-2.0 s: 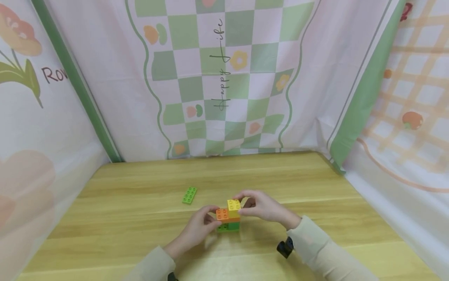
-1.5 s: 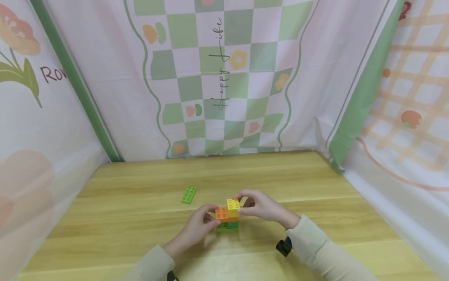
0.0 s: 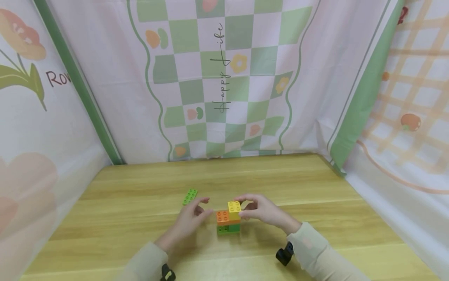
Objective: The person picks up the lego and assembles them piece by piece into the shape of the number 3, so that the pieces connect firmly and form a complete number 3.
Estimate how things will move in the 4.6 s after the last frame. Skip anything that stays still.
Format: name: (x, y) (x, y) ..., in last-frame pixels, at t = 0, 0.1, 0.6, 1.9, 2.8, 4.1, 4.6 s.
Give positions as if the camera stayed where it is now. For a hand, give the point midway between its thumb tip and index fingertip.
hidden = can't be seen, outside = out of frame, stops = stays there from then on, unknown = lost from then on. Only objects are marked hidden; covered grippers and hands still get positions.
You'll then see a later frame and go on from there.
light green flat lego plate: (191, 196) (191, 196) (191, 196) (191, 196) (191, 197) (198, 190) (203, 190)
left hand: (221, 204) (219, 202) (210, 196) (199, 194) (199, 197) (203, 192) (208, 191)

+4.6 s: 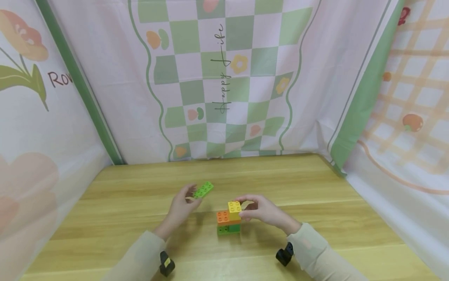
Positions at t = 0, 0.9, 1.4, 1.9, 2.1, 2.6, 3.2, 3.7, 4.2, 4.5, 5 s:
light green flat lego plate: (203, 190) (215, 194) (224, 201) (228, 204) stops
left hand: (208, 191) (220, 196) (231, 202) (235, 206) (236, 208) stops

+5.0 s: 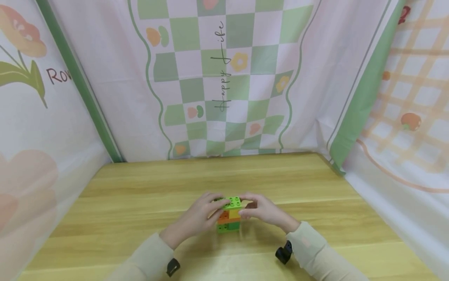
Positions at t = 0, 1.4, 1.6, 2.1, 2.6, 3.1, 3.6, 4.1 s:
light green flat lego plate: (231, 203) (228, 204) (228, 204) (229, 203) (229, 202) (228, 197) (226, 191) hidden
left hand: (237, 207) (228, 210) (229, 211) (230, 215) (229, 215) (228, 211) (227, 206) unknown

